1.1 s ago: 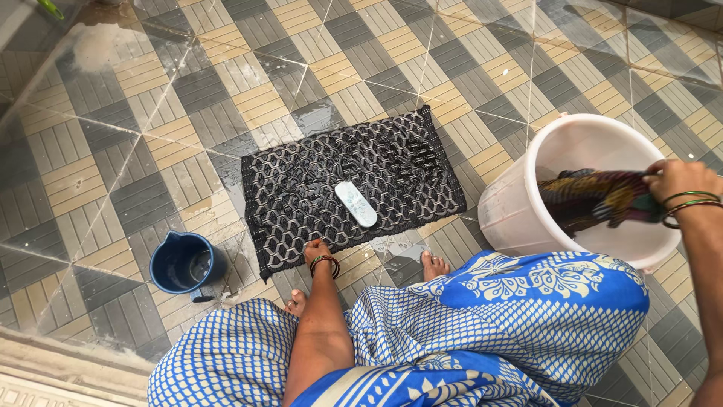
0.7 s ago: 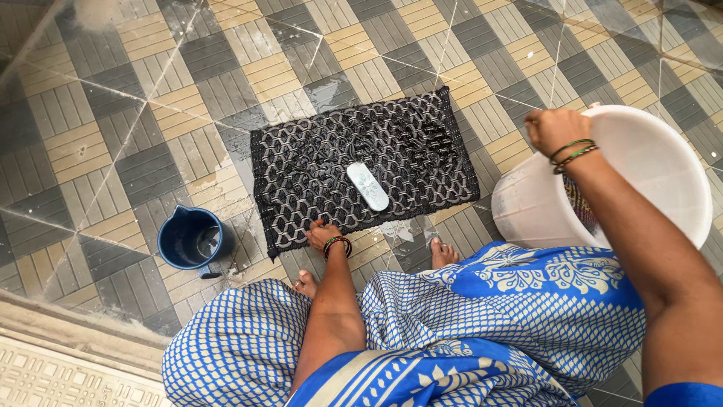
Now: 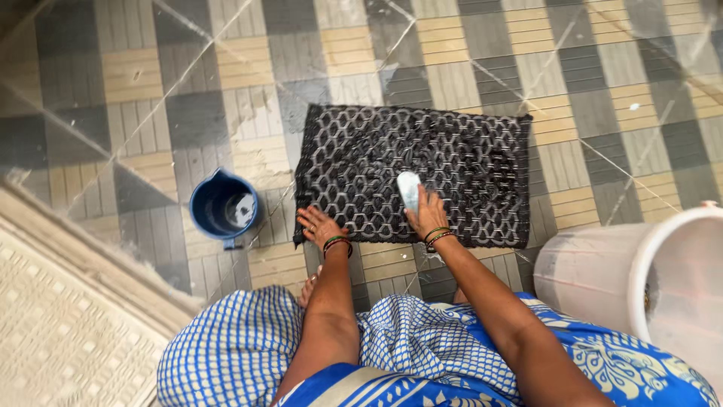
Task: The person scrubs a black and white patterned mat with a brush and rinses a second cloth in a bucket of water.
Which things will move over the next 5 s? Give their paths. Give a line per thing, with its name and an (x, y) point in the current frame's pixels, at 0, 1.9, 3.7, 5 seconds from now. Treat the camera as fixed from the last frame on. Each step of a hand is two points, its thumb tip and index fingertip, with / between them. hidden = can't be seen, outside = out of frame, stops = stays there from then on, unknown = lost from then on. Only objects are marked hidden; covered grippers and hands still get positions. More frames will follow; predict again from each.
pale blue scrub brush: (410, 192) (343, 202) (364, 157) (427, 150)
left hand: (347, 231)/(306, 206) (340, 240)/(298, 212) stops
right hand: (407, 210)/(421, 184) (367, 214)/(352, 201) (367, 177)/(370, 163) (421, 168)/(424, 154)

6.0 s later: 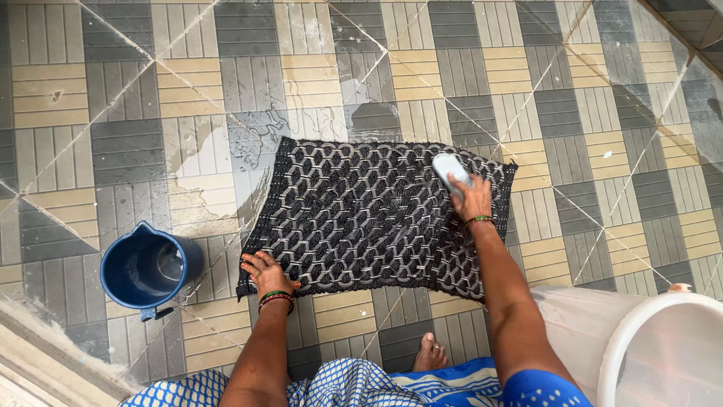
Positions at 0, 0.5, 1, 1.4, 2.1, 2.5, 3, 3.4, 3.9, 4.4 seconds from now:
blue plastic mug: (148, 267) (148, 267) (148, 267) (148, 267) (154, 271) (305, 231) (368, 232) (393, 260) (433, 292) (405, 264)
pale blue scrub brush: (452, 174) (344, 287) (453, 266) (431, 312) (453, 302) stops
left hand: (300, 286)/(255, 251) (299, 281)/(254, 247) (303, 285)/(251, 251) (267, 267)/(257, 263) (154, 300)/(161, 312) (280, 259)/(272, 255) (343, 252)/(334, 250) (363, 260)/(353, 262) (399, 288)/(385, 286) (378, 266)/(366, 270)
right hand: (451, 196)/(443, 176) (359, 310)/(341, 294) (439, 274)/(462, 257) (413, 256)/(417, 241) (501, 381)/(493, 342) (517, 384)/(510, 350) (535, 395)/(532, 363) (535, 391)/(532, 360) (526, 386)/(523, 356) (528, 383)/(525, 352)

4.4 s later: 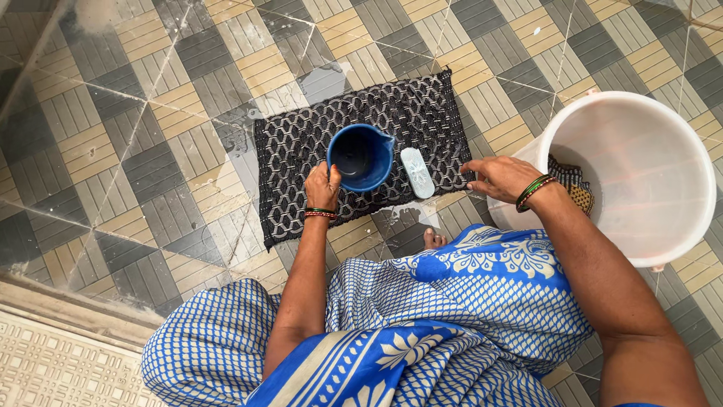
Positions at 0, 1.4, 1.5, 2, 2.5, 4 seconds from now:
blue plastic mug: (360, 157) (366, 160) (369, 165) (382, 167) (366, 166) (406, 177)
left hand: (338, 164)/(333, 174) (341, 164)/(336, 172) (340, 164)/(336, 171) (355, 168)/(348, 175) (338, 165)/(334, 176) (378, 171)/(366, 180)
right hand: (468, 187)/(464, 170) (465, 185)/(462, 169) (468, 187)/(464, 172) (464, 183)/(461, 168) (466, 184)/(462, 169) (451, 177)/(451, 154)

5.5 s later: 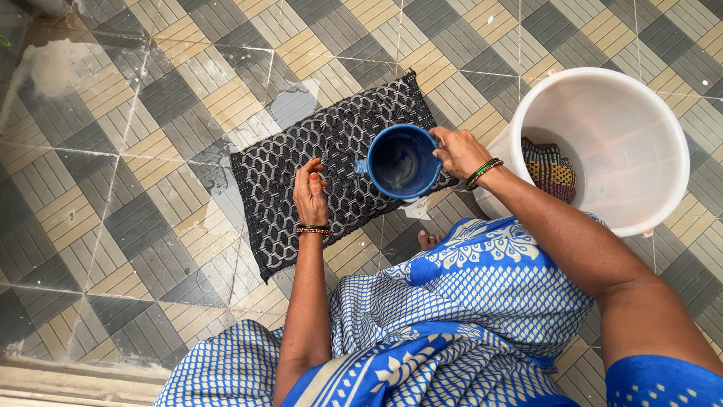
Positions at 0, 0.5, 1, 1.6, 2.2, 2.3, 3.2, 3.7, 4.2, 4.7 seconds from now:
blue plastic mug: (403, 161) (412, 194) (407, 170) (406, 167) (406, 167) (411, 188) (399, 179) (397, 176) (397, 175) (392, 172)
left hand: (313, 174)/(319, 161) (312, 172)/(322, 163) (310, 173)/(321, 166) (312, 175)/(324, 169) (316, 176)/(328, 171) (318, 176)/(330, 172) (322, 177)/(334, 174) (338, 176)/(345, 175) (375, 188)/(365, 197) (371, 186)/(363, 196)
right hand: (437, 154)/(431, 137) (434, 169)/(423, 158) (437, 155)/(431, 140) (438, 152)/(430, 134) (435, 149)/(428, 137) (429, 162)/(422, 150) (424, 157)/(418, 144) (423, 160)/(418, 145) (419, 162)/(413, 148) (423, 157)/(419, 138)

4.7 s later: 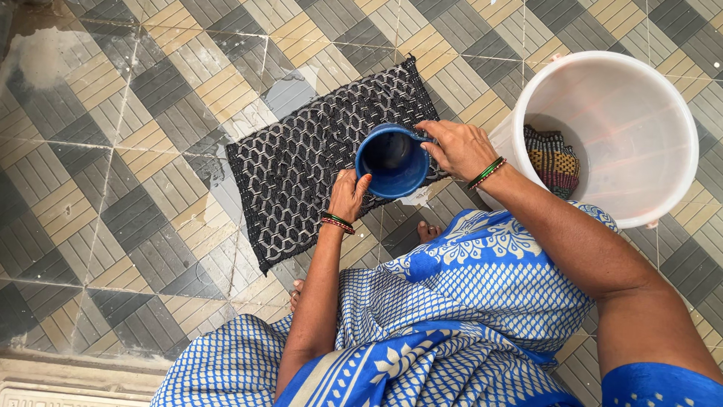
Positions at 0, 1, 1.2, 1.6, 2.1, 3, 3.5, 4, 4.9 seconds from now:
blue plastic mug: (392, 161) (320, 185) (327, 186) (328, 197) (329, 197) (330, 196) (324, 187) (315, 191) (321, 194)
left hand: (370, 175)/(363, 185) (301, 198)/(297, 206) (305, 202)/(307, 205) (308, 210)/(307, 213) (311, 212)/(306, 211) (312, 212)/(307, 214) (307, 207)/(309, 213) (299, 210)/(301, 215) (306, 213)/(304, 216)
right hand: (423, 146)/(420, 125) (436, 145)/(432, 132) (437, 145)/(433, 132) (439, 147)/(434, 135) (436, 151)/(433, 140) (436, 157)/(432, 147) stops

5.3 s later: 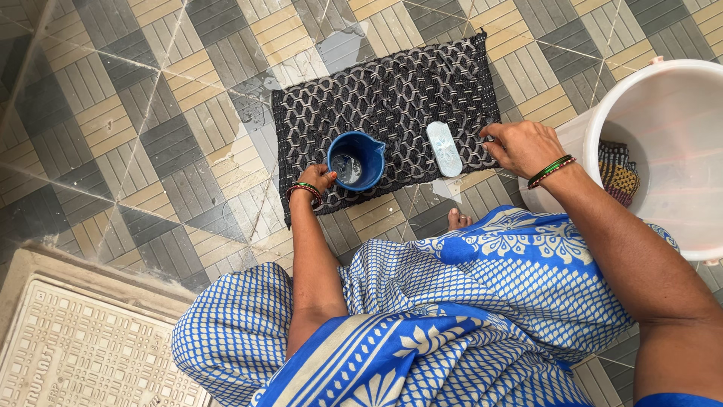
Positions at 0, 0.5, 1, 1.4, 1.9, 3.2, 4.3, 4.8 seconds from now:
blue plastic mug: (355, 161) (355, 159) (339, 158) (279, 146) (343, 146) (352, 137) (363, 146) (353, 134)
left hand: (336, 174)/(333, 180) (336, 173)/(333, 181) (320, 173)/(317, 180) (276, 169)/(285, 174) (321, 169)/(325, 173) (331, 155)/(334, 162) (337, 164)/(340, 171) (332, 152)/(338, 158)

